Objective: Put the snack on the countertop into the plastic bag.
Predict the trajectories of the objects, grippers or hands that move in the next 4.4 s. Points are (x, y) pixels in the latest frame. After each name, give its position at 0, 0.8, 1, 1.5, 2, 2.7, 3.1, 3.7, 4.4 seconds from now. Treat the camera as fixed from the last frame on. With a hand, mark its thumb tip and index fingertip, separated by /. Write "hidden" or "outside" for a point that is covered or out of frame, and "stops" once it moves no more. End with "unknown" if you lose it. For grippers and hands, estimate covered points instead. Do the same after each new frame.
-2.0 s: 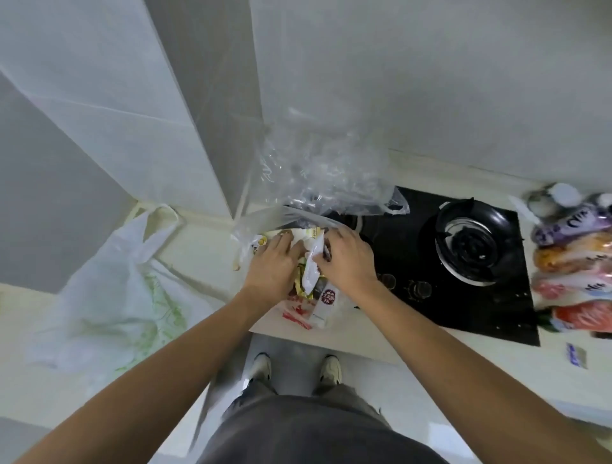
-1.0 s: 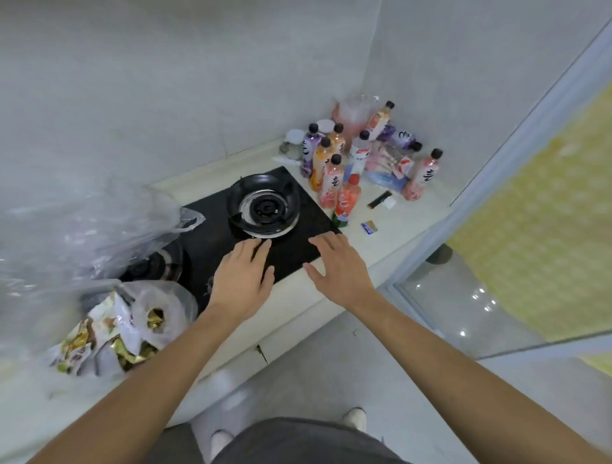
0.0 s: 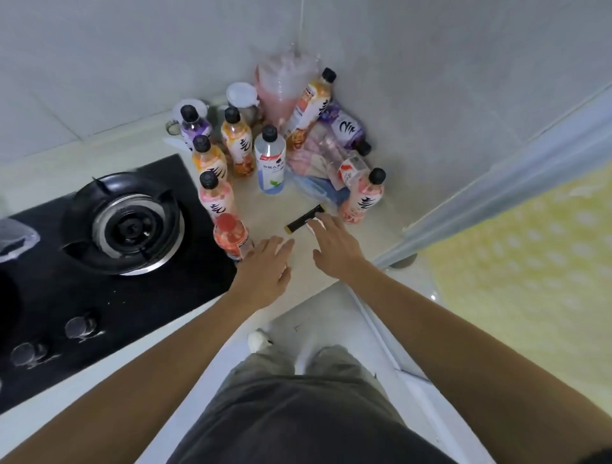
black snack stick with white packet: (305, 219) (300, 218) (300, 219) (294, 236) (212, 312) outside outside outside outside
left hand: (287, 267)/(286, 243) (281, 275)/(283, 261) (280, 275)/(281, 264) (271, 273)/(270, 269) (182, 351)/(176, 339) outside outside outside outside
right hand: (320, 253)/(313, 222) (323, 239)/(316, 221) (315, 238)/(313, 221) (308, 250)/(298, 229) (235, 320)/(227, 303) outside outside outside outside

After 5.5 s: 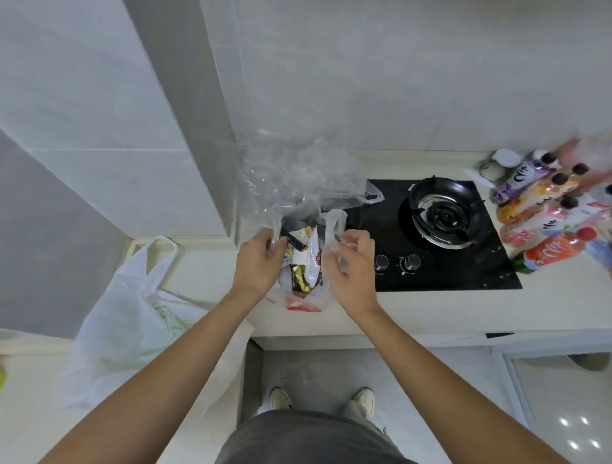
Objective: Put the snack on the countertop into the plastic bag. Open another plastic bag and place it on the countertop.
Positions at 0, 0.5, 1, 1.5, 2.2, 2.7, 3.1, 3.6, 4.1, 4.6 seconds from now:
clear plastic bag with red print: (304, 263) (315, 253) (350, 229) (386, 187) (375, 150) (376, 161) stops
white plastic bag with green print: (143, 335) (143, 335) (143, 335) (143, 335) (143, 335) (143, 335) (143, 335) (143, 335) (143, 335) (186, 347)
black snack stick with white packet: (294, 240) (307, 251) hidden hidden hidden hidden hidden hidden hidden hidden
left hand: (281, 237)/(268, 255) (312, 183)/(300, 204) (373, 54)/(362, 82) (428, 45)/(419, 65) (418, 36)/(422, 43) (423, 65)/(415, 75) (413, 89)/(399, 87) (316, 200)/(299, 192) (156, 321)/(134, 313) (123, 366)/(95, 350)
right hand: (329, 251)/(329, 260) (359, 191)/(345, 201) (436, 55)/(420, 73) (490, 45)/(473, 62) (452, 46)/(443, 53) (443, 70)/(443, 84) (446, 72)/(450, 73) (337, 182)/(342, 176) (203, 297)/(211, 284) (226, 320)/(224, 317)

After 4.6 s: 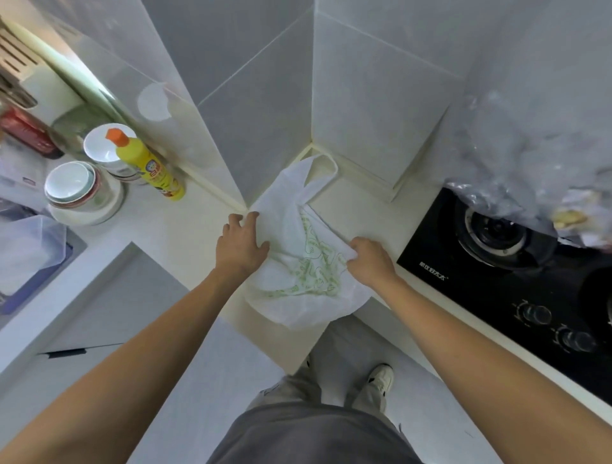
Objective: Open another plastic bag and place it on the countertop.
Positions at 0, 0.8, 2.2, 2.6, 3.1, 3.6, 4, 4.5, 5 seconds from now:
white plastic bag with green print: (304, 258) (331, 293) (332, 276) (330, 304) (350, 243) (368, 216) (423, 243) (585, 375) outside
left hand: (267, 243)/(254, 216) (324, 226)/(306, 207) (319, 223)/(313, 248) (331, 242)/(323, 276) (329, 175)/(337, 220) (349, 203)/(346, 220) (447, 218)/(437, 233) outside outside
right hand: (357, 262)/(353, 258) (381, 252)/(403, 248) (387, 235)/(397, 254) (393, 269)/(387, 266) (421, 194)/(421, 200) (462, 205)/(454, 215) (557, 256)/(555, 282) outside outside

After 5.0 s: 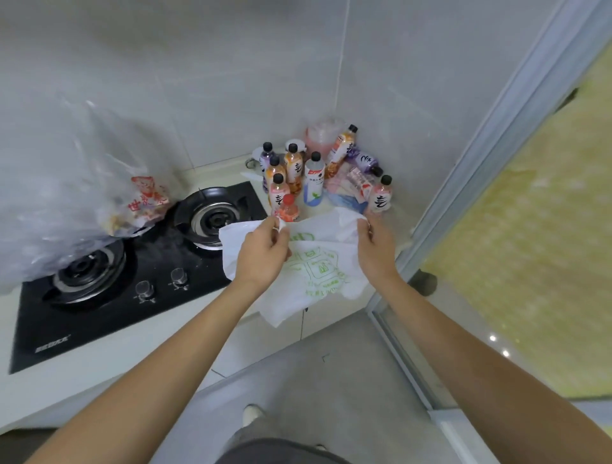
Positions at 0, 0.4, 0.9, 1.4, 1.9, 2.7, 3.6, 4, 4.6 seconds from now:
white plastic bag with green print: (306, 260) (332, 222) (335, 215) (344, 228) (341, 226) (342, 227) (338, 239) (336, 238) (335, 244)
left hand: (285, 229)/(283, 240) (318, 210)/(313, 220) (327, 216)/(328, 217) (328, 231)/(322, 235) (341, 243)/(330, 237) (333, 230)/(319, 225) (328, 259)/(316, 246) (340, 247)/(324, 240) (330, 259)/(305, 272)
right hand: (364, 222)/(362, 235) (384, 192)/(378, 190) (375, 194)/(369, 190) (383, 218)/(373, 211) (366, 220)/(375, 213) (380, 213)/(373, 209) (379, 217)/(366, 218) (366, 233)/(366, 227) (369, 236)/(377, 230)

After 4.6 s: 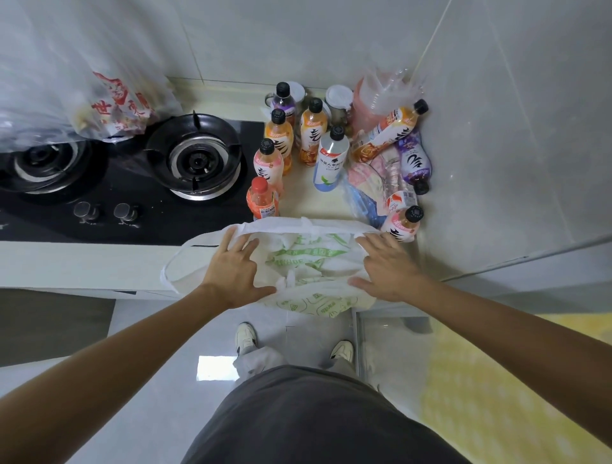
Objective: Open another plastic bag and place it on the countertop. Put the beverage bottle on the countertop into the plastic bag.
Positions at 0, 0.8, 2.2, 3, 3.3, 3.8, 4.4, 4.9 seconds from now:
left hand: (278, 286)/(248, 281) (262, 296)/(250, 269) (274, 295)/(259, 249) (299, 275)/(273, 257) (297, 280)/(270, 250) (286, 268)/(274, 247) (273, 196)/(263, 174) (276, 178)/(262, 174)
right hand: (349, 277)/(371, 268) (335, 285)/(348, 240) (348, 287)/(343, 233) (342, 278)/(336, 229) (347, 276)/(337, 225) (341, 253)/(334, 228) (401, 214)/(415, 196) (407, 206)/(425, 209)

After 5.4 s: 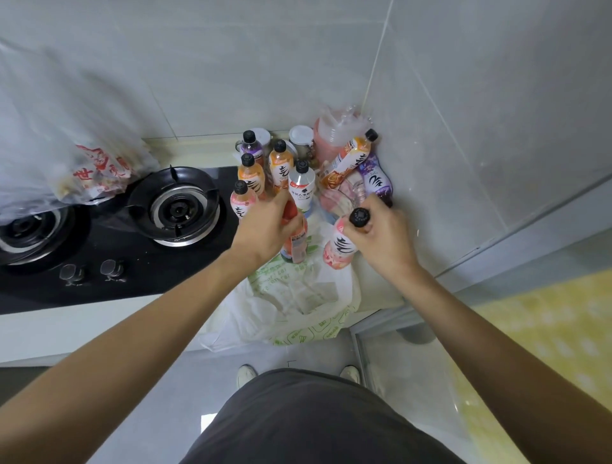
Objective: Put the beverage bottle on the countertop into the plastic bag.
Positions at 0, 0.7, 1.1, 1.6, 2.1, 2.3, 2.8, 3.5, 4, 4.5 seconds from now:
orange-red bottle with red cap: (293, 234) (296, 254) (290, 225) (287, 217) (281, 217) stops
pink drink bottle with black cap: (344, 239) (323, 259) (312, 225) (309, 218) stops
pink drink bottle with black cap: (243, 201) (243, 201) (243, 201) (243, 201) (246, 203) (247, 203) (244, 201) (228, 216) (265, 255) (298, 248)
white and blue drink bottle: (302, 186) (302, 186) (302, 186) (302, 186) (299, 186) (299, 189) (298, 187) (264, 181) (302, 243) (327, 241)
left hand: (299, 215)/(288, 212) (299, 243)/(290, 240) (294, 215)/(285, 212) (291, 206)/(282, 204) (266, 179)/(251, 175) (250, 185)/(232, 183) (247, 182)/(235, 182) (226, 185)/(217, 184) (270, 238)/(259, 237) (301, 234)/(295, 224)
right hand: (346, 222)/(365, 222) (322, 245)/(341, 242) (306, 209)/(319, 198) (305, 205)/(315, 196) (297, 167)/(308, 157) (290, 164)/(301, 162) (289, 165)/(304, 163) (253, 155)/(274, 153) (294, 225)/(312, 224) (320, 225)/(326, 207)

